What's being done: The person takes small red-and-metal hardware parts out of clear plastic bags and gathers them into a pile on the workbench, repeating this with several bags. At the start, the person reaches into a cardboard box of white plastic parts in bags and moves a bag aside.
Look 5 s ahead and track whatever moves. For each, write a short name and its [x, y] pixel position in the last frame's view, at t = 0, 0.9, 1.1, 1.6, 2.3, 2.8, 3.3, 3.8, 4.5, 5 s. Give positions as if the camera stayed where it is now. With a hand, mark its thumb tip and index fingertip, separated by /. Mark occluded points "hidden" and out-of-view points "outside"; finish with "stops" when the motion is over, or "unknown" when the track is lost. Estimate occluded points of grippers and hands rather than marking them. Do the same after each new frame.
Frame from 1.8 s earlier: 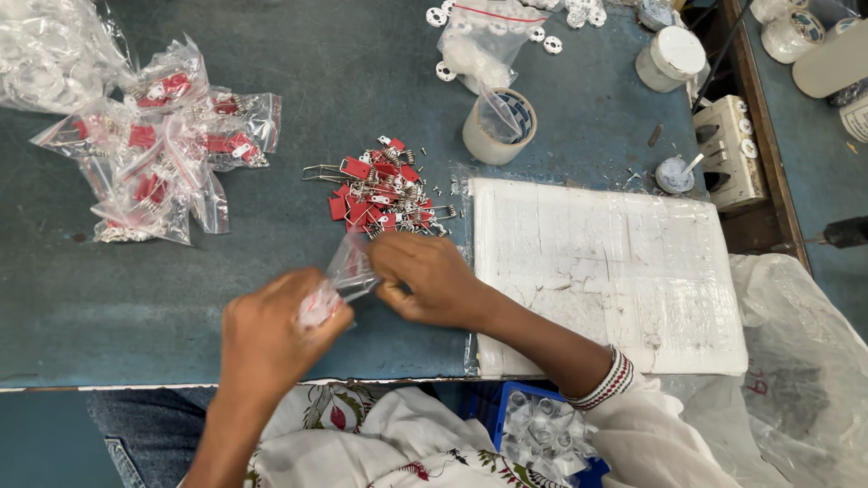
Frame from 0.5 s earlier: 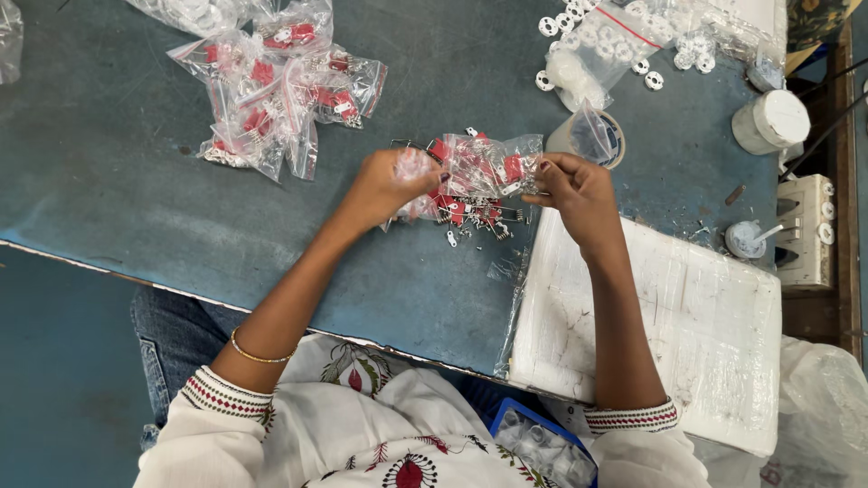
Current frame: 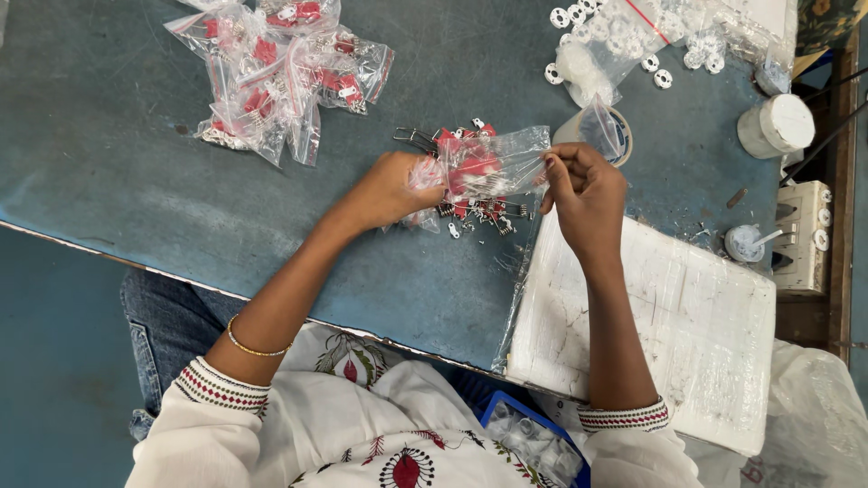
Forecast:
bunch of crumpled empty plastic bags: [426, 183] [418, 175] [418, 183] [274, 181] [145, 213] [321, 247] [358, 266] [394, 274] [378, 290] [387, 282]
clear zip bag of red-and-metal parts: [496, 164] [534, 161] [513, 148] hidden hidden hidden hidden hidden hidden hidden
clear zip bag of red-and-metal parts: [258, 102] [258, 102] [258, 102] [258, 102] [295, 132] [391, 267] [400, 264] [417, 258] [409, 290] [417, 283]
left hand: [442, 191]/[433, 194] [437, 184]/[430, 177] [453, 196]/[461, 175] [287, 153]/[295, 149] [186, 202]/[177, 194] [351, 249]/[364, 233] [395, 277]/[382, 277] [421, 274]/[432, 279] [402, 296]/[416, 302] [408, 277]/[426, 285]
right hand: [550, 159]/[544, 156] [599, 149]/[595, 147] [571, 149]/[564, 146] [381, 233]/[368, 206] [349, 135]/[343, 122] [424, 241]/[412, 237] [438, 235]/[450, 229] [433, 255]/[437, 274] [432, 283]/[434, 308] [430, 267]/[441, 292]

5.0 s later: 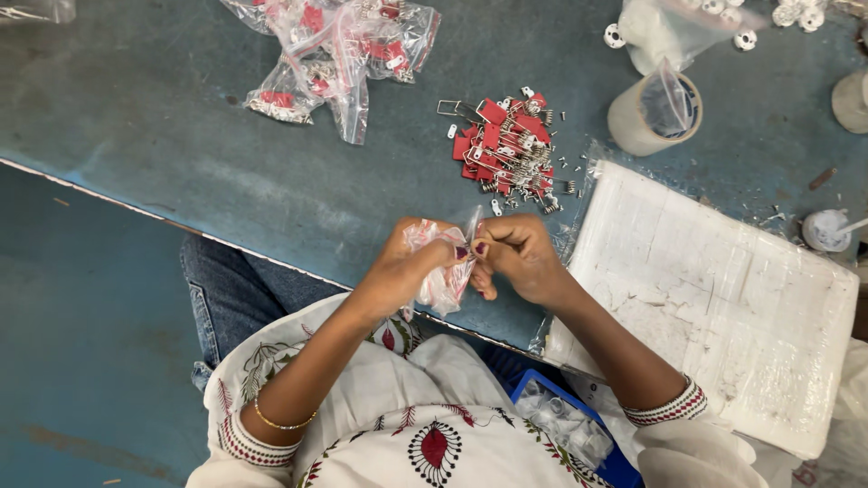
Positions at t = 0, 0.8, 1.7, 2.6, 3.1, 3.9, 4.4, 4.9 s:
bunch of crumpled empty plastic bags: [431, 255] [431, 256] [429, 267] [464, 208] [522, 83] [488, 137] [471, 131] [467, 124]
clear zip bag of red-and-metal parts: [462, 258] [464, 255] [463, 278] [495, 199] [593, 117] [563, 120] [550, 130] [568, 114]
left hand: [453, 251]/[471, 260] [462, 261]/[468, 269] [460, 273]/[473, 273] [476, 218]/[461, 187] [552, 90]/[533, 96] [509, 134]/[509, 116] [495, 128]/[493, 135] [488, 115]/[484, 125]
right hand: [476, 242]/[485, 267] [477, 250]/[474, 273] [468, 261]/[480, 283] [524, 223]/[525, 200] [633, 113]/[586, 112] [610, 131]/[606, 102] [602, 117]/[622, 86] [614, 123]/[621, 107]

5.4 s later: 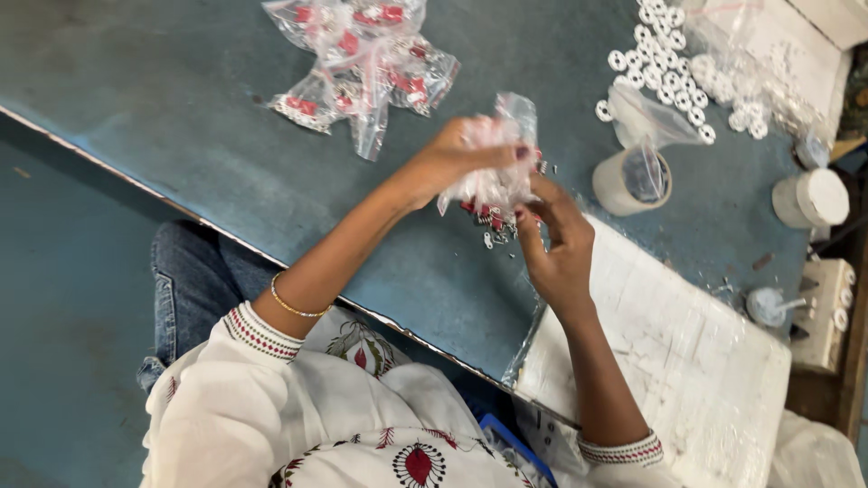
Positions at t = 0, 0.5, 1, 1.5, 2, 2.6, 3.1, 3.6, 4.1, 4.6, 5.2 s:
bunch of crumpled empty plastic bags: [486, 163] [265, 34] [284, 100] [312, 197] [429, 272] [409, 274] [406, 269] [413, 282] [401, 290] [488, 206] [444, 140]
clear zip bag of red-and-metal parts: [306, 104] [306, 104] [312, 107] [373, 208] [452, 282] [437, 275] [431, 279] [436, 286] [462, 287] [521, 235] [539, 161]
left hand: [511, 152]/[526, 145] [296, 29]/[305, 13] [325, 70]/[294, 59] [358, 194]/[362, 192] [453, 280]/[452, 280] [441, 273]/[435, 274] [435, 273]/[430, 274] [440, 278]/[432, 294] [434, 284]/[433, 294] [517, 218]/[492, 212] [473, 135]/[460, 145]
right hand: [533, 206]/[533, 179] [518, 204]/[503, 197] [512, 209]/[498, 205] [480, 244]/[464, 243] [457, 269]/[456, 285] [450, 272]/[444, 276] [440, 299]/[441, 279] [446, 294]/[446, 297] [485, 274]/[486, 289] [535, 206]/[499, 194] [573, 174]/[555, 173]

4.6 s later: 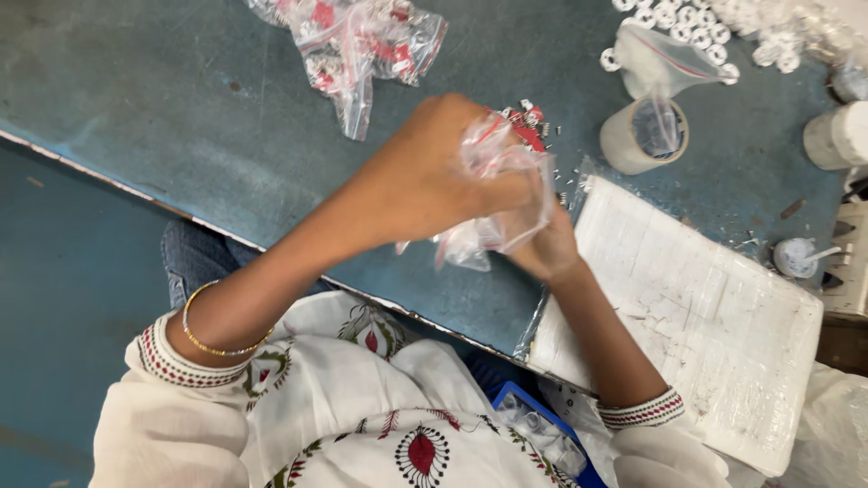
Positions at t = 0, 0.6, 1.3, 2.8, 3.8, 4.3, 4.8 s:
bunch of crumpled empty plastic bags: [481, 176] [438, 108] [434, 109] [446, 121] [446, 126] stops
clear zip bag of red-and-metal parts: [522, 203] [538, 122] [515, 136] [504, 161] [518, 149] [511, 149] [522, 143]
left hand: [513, 186]/[487, 181] [468, 100]/[455, 113] [464, 102]/[464, 105] [472, 116]/[464, 125] [473, 123]/[464, 133] stops
right hand: [538, 170]/[500, 161] [578, 132]/[559, 132] [558, 143]/[538, 158] [551, 155]/[555, 184] [562, 149]/[552, 170] [529, 163]/[527, 169] [554, 150]/[561, 155]

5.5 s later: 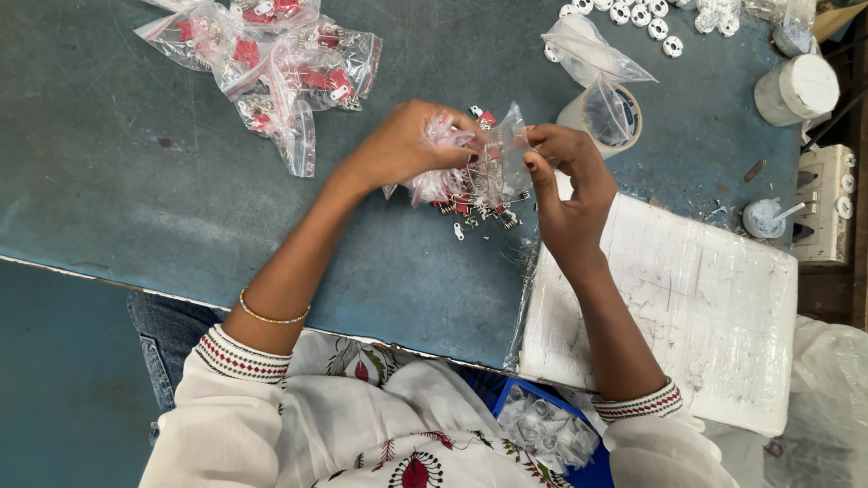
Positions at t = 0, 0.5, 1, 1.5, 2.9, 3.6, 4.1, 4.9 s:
bunch of crumpled empty plastic bags: [439, 153] [439, 146] [434, 147] [429, 137] [456, 199] [491, 185] [261, 193] [159, 226]
clear zip bag of red-and-metal parts: [498, 160] [513, 152] [537, 141] [587, 101] hidden hidden hidden hidden
left hand: [465, 158]/[476, 143] [464, 143]/[474, 139] [462, 143]/[461, 141] [461, 126]/[463, 123] [444, 125]/[524, 134] [443, 135]/[503, 94] [272, 131]/[278, 145] [127, 176]/[176, 195]
right hand: [531, 154]/[538, 151] [535, 149]/[547, 145] [583, 130]/[583, 129] [641, 122]/[649, 104] [468, 229]/[451, 180] [489, 193]/[493, 152] [264, 288]/[230, 199] [171, 178]/[174, 123]

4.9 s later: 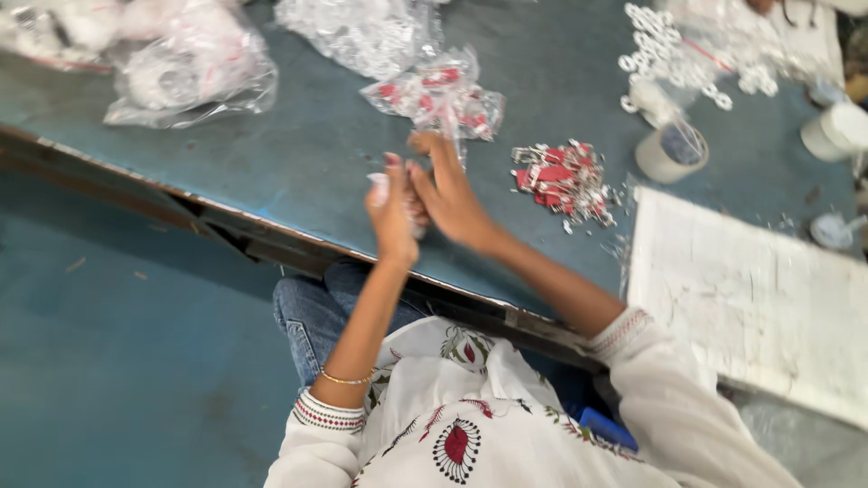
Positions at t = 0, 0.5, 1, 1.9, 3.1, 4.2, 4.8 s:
bunch of crumpled empty plastic bags: [393, 199] [376, 187] [412, 170] [434, 190] [461, 235] [545, 190] [560, 103]
clear zip bag of red-and-metal parts: [473, 118] [433, 115] [454, 162] [463, 183] [488, 234] [541, 181] [593, 148]
left hand: [389, 163]/[404, 181] [388, 168]/[397, 179] [440, 165]/[433, 133] [467, 191]/[466, 192] [481, 217]/[477, 223] [547, 204]/[538, 178] [579, 126]/[571, 132]
right hand: [420, 162]/[425, 130] [409, 106]/[415, 98] [470, 153]/[460, 131] [497, 170]/[499, 172] [503, 219]/[493, 231] [562, 207]/[572, 198] [643, 155]/[619, 157]

